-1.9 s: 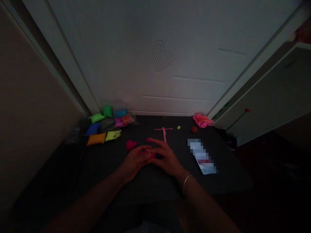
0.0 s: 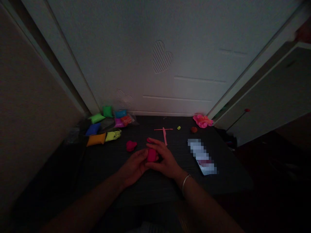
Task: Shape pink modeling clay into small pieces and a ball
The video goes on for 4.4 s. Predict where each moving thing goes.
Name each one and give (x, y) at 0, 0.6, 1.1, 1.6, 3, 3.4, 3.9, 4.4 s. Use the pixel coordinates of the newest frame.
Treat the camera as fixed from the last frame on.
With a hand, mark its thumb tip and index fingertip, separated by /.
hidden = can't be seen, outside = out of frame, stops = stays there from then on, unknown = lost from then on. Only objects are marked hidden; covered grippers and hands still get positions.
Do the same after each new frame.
pink modeling clay lump: (152, 155) (151, 154) (150, 148) (150, 148) (149, 148) (147, 148) (149, 150) (151, 154)
left hand: (150, 152)/(154, 151) (149, 151)/(152, 150) (147, 149)/(148, 140) (147, 149)/(147, 143) stops
right hand: (147, 167)/(146, 145) (147, 164)/(147, 144) (150, 156)/(151, 142) (151, 154)/(151, 144) (150, 155)/(149, 142) (149, 156)/(147, 143) (149, 156)/(147, 144) (147, 163)/(147, 147)

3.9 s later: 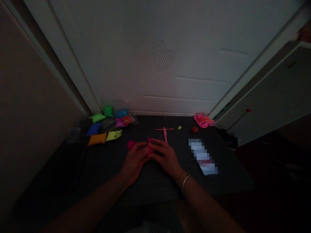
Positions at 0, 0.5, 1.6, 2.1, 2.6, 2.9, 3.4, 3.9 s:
pink modeling clay lump: (149, 150) (151, 154) (153, 155) (154, 158) (153, 158) (151, 157) (149, 159) (151, 160)
left hand: (148, 149)/(145, 144) (152, 153)/(147, 145) (150, 151)/(151, 145) (154, 156)/(151, 145) (154, 157)/(150, 143) (154, 158)/(151, 148) stops
right hand: (150, 155)/(147, 144) (148, 163)/(147, 147) (148, 164)/(147, 149) (147, 167)/(145, 152) (147, 167)/(144, 152) (148, 170)/(145, 149) (147, 172)/(145, 152) (145, 172)/(143, 154)

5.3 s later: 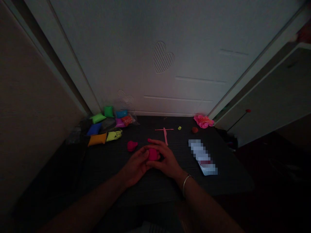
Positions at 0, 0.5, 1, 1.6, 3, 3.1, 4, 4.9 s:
pink modeling clay lump: (153, 154) (153, 155) (151, 148) (151, 152) (151, 151) (152, 150) (153, 153) (152, 154)
left hand: (150, 151)/(154, 148) (150, 151)/(153, 148) (147, 149)/(149, 140) (149, 150)/(149, 144) (149, 150)/(149, 146) (148, 149)/(149, 146) (150, 157)/(151, 150) (150, 158)/(151, 151)
right hand: (147, 165)/(147, 147) (147, 165)/(147, 148) (151, 154)/(152, 142) (149, 160)/(148, 146) (149, 160)/(149, 144) (151, 156)/(150, 145) (153, 158)/(153, 150) (152, 159)/(151, 151)

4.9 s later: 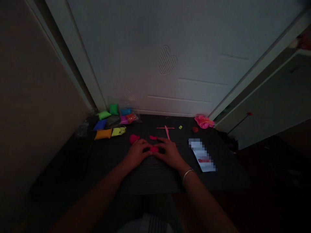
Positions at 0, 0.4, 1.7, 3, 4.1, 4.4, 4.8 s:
pink modeling clay lump: (154, 150) (154, 150) (154, 132) (153, 132) (153, 134) stops
left hand: (152, 153)/(153, 147) (152, 154)/(152, 148) (152, 133)/(152, 129) (151, 133)/(151, 130) (152, 137)/(151, 134) stops
right hand: (154, 154)/(153, 147) (154, 154)/(153, 147) (155, 133)/(154, 129) (156, 132)/(157, 133) (155, 133)/(154, 133) stops

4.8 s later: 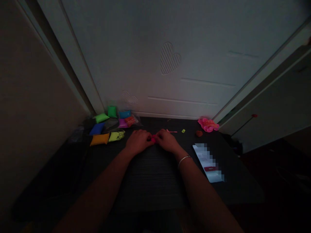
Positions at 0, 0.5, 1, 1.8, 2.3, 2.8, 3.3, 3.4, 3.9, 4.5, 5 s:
right hand: (155, 137)/(156, 139) (155, 137)/(155, 138) (155, 137)/(155, 139) (156, 145)/(156, 137) (156, 145)/(156, 138) (160, 137)/(156, 135) (159, 138)/(157, 134) (158, 138)/(157, 135) (158, 137)/(157, 139) (157, 139)/(157, 141) (156, 145)/(156, 140)

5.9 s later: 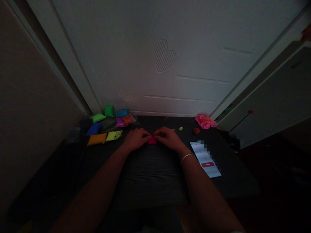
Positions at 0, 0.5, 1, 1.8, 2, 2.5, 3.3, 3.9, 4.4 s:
left hand: (151, 137)/(150, 138) (151, 137)/(151, 138) (151, 137)/(151, 138) (151, 146)/(150, 138) (151, 145)/(150, 138) (151, 145)/(151, 138) (152, 146)/(150, 140) (151, 146)/(149, 139) (138, 122)/(139, 119)
right hand: (155, 138)/(153, 135) (155, 138)/(153, 138) (154, 138)/(153, 138) (157, 139)/(152, 136) (157, 139)/(152, 137) (156, 140)/(152, 139) (154, 147)/(155, 139) (154, 145)/(154, 139) (155, 136)/(154, 137)

